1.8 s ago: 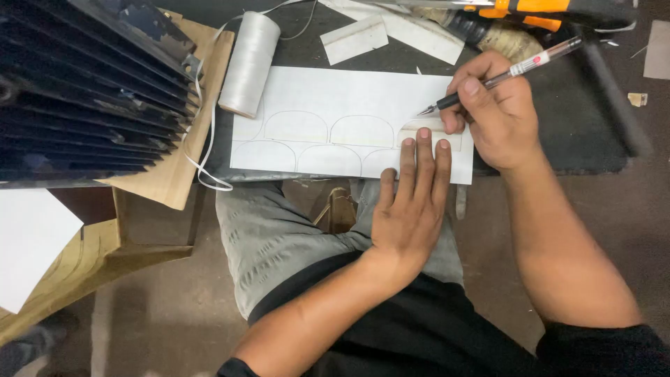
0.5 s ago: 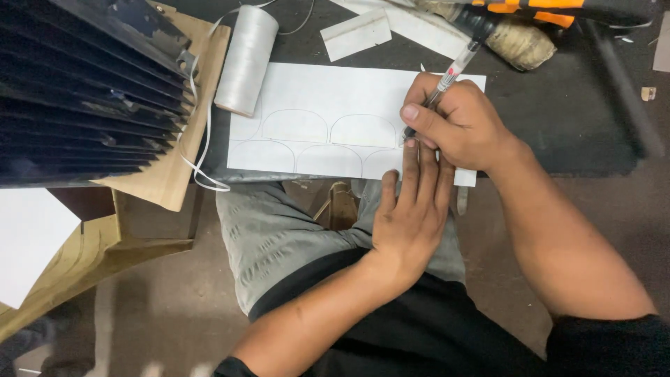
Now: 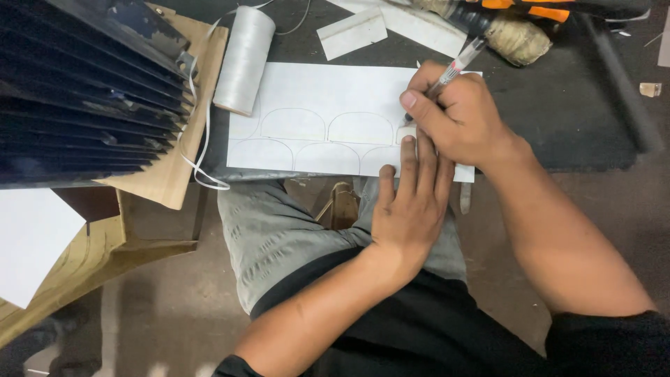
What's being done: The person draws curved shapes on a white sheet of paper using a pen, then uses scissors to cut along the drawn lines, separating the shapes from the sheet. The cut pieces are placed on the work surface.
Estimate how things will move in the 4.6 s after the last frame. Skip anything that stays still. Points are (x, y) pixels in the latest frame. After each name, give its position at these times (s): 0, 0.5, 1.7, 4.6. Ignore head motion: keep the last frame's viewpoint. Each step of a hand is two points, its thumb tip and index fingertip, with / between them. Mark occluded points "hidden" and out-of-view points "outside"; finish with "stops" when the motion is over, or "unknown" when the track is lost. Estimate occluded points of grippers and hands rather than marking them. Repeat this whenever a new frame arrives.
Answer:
clear pen with black grip: (445, 80) (506, 66) (534, 87) hidden
small curved paper template: (415, 133) (432, 133) (438, 137) hidden
left hand: (440, 170)/(442, 143) (437, 170)/(446, 139) (435, 166)/(460, 136) unknown
right hand: (408, 95)/(411, 103) (462, 76)/(470, 96) (491, 88)/(494, 109) unknown

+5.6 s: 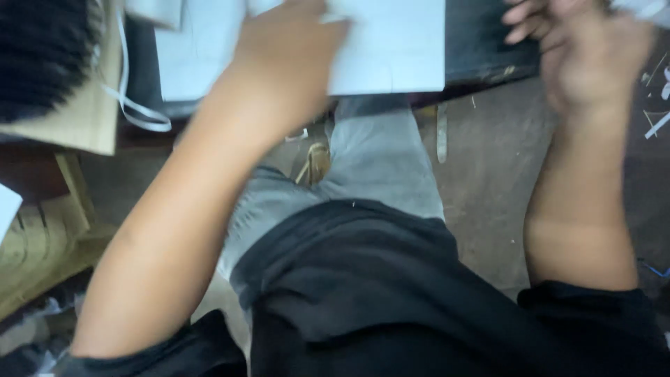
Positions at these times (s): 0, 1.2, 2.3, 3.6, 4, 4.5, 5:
clear pen with black grip: hidden (447, 33) (381, 31) (431, 77) (453, 104) (557, 98) (538, 48)
white paper sheet with traced curves: (345, 47) (385, 31) (378, 47) (193, 18) (331, 29) (363, 15) (359, 35)
small curved paper template: hidden outside (304, 6) (395, 71) (418, 85) (536, 38) hidden
left hand: (290, 77)/(320, 23) (373, 81)/(317, 0) (361, 85)/(322, 16) outside outside outside (273, 123)/(261, 82)
right hand: outside (407, 53)/(402, 7) (364, 50)/(347, 12) (409, 81)/(408, 51) (439, 99)/(432, 83) (535, 56)/(537, 40) (513, 15)/outside

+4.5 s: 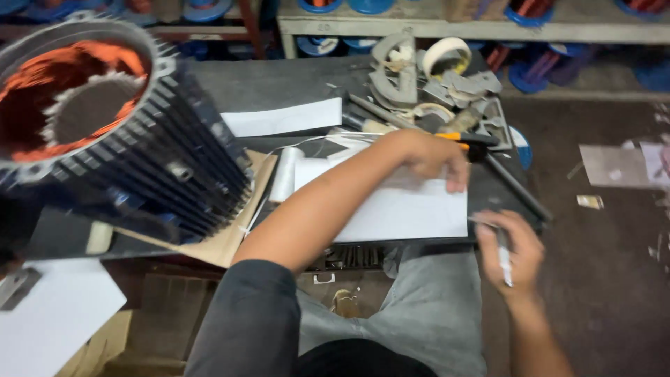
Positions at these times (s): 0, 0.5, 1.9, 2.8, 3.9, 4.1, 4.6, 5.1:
clear pen with black grip: (504, 251) (482, 224) (430, 227) (289, 134) (366, 229) (357, 224) (350, 227) (349, 223)
white paper sheet with traced curves: (385, 201) (383, 215) (374, 216) (383, 212) (386, 210) stops
small curved paper template: (482, 219) hidden (404, 214) (269, 130) (341, 234) (327, 232) stops
left hand: (428, 164)/(458, 192) (331, 254)/(328, 231) (323, 259)/(321, 236) (328, 247)/(325, 228) (329, 252)/(311, 231) (326, 254)/(313, 231) (315, 255)/(315, 250) (317, 246)/(317, 234)
right hand: (484, 228)/(483, 220) (464, 208)/(458, 197) (411, 220)/(404, 208) (294, 137)/(285, 131) (351, 237)/(348, 225) (341, 229)/(343, 224) (330, 227)/(337, 227) (329, 222)/(336, 226)

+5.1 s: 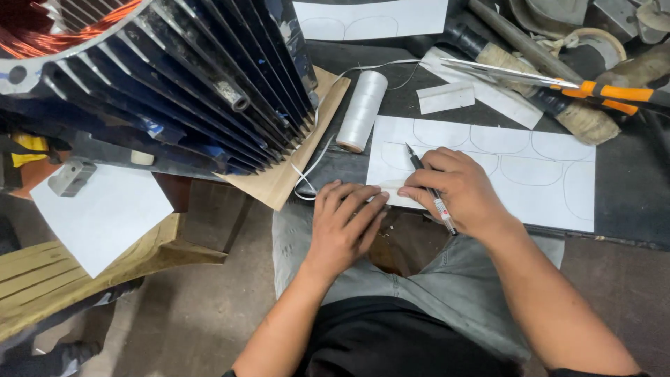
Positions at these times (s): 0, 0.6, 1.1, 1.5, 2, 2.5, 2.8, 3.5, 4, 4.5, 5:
clear pen with black grip: (431, 190) (431, 191) (441, 187) (444, 183) (418, 160) (411, 167) (409, 170) (421, 164) (474, 170) (484, 185) (484, 178)
left hand: (385, 210)/(388, 197) (396, 226)/(397, 199) (400, 238)/(412, 202) (411, 238)/(409, 203) (411, 237)/(407, 203) (414, 240)/(406, 205) (415, 240)/(405, 205) (414, 232)/(411, 202) (411, 227)/(417, 203) (410, 229)/(419, 203) (412, 224)/(429, 197)
right hand: (404, 183)/(413, 189) (403, 187)/(413, 192) (416, 189)/(412, 192) (419, 180)/(412, 177) (380, 156)/(386, 181) (373, 163)/(382, 187) (370, 166)/(380, 189) (384, 151)/(396, 176) (439, 146)/(437, 181) (447, 168)/(447, 201) (450, 153)/(445, 184)

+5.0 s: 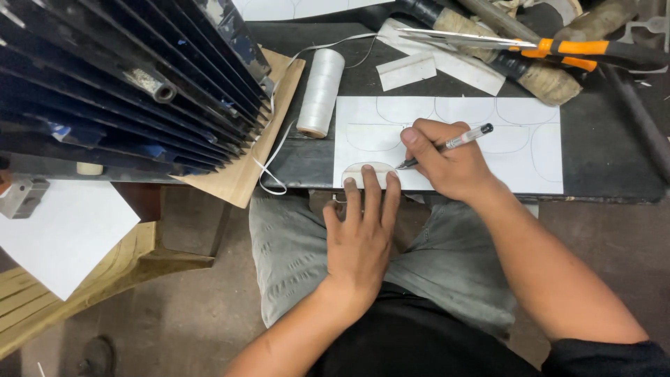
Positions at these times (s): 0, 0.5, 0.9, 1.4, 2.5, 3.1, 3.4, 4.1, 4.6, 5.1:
clear pen with black grip: (445, 148) (449, 161) (524, 147) (496, 161) (464, 138) (425, 145) (432, 134) (505, 139) (559, 135) (598, 131)
small curved paper template: (370, 175) (372, 174) (436, 182) (432, 175) (421, 178) (417, 179) (415, 179) (430, 175) (433, 176) (497, 178)
left hand: (377, 203)/(391, 174) (375, 205)/(392, 174) (437, 219)/(453, 181) (431, 222)/(447, 182) (437, 219)/(442, 184) (436, 223)/(444, 190) (434, 218)/(440, 185) (433, 210)/(448, 181) (438, 214)/(452, 182) (494, 219)/(513, 184)
right hand: (408, 126)/(408, 158) (405, 155)/(413, 179) (483, 137)/(475, 131) (455, 163)/(453, 143) (418, 143)/(423, 163) (384, 156)/(403, 178) (387, 142)/(402, 163) (454, 131)/(463, 165) (511, 127)/(498, 157) (555, 109)/(537, 133)

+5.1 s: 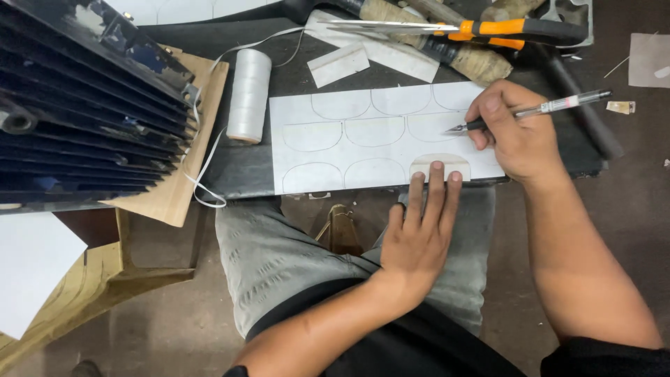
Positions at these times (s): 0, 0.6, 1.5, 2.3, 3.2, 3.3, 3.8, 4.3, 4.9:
clear pen with black grip: (529, 112) (527, 115) (528, 116) (528, 118) (435, 131) (431, 134) (431, 134) (450, 112) (525, 138)
small curved paper template: (440, 168) (439, 167) (438, 166) (437, 167) (423, 176) (422, 177) (421, 177) (427, 167) (436, 166)
right hand: (486, 93)/(474, 119) (483, 101)/(471, 123) (483, 102)/(470, 123) (482, 104)/(469, 124) (392, 141)/(407, 166) (389, 144)/(407, 168) (388, 144)/(410, 168) (403, 119)/(434, 142) (468, 131)/(479, 162)

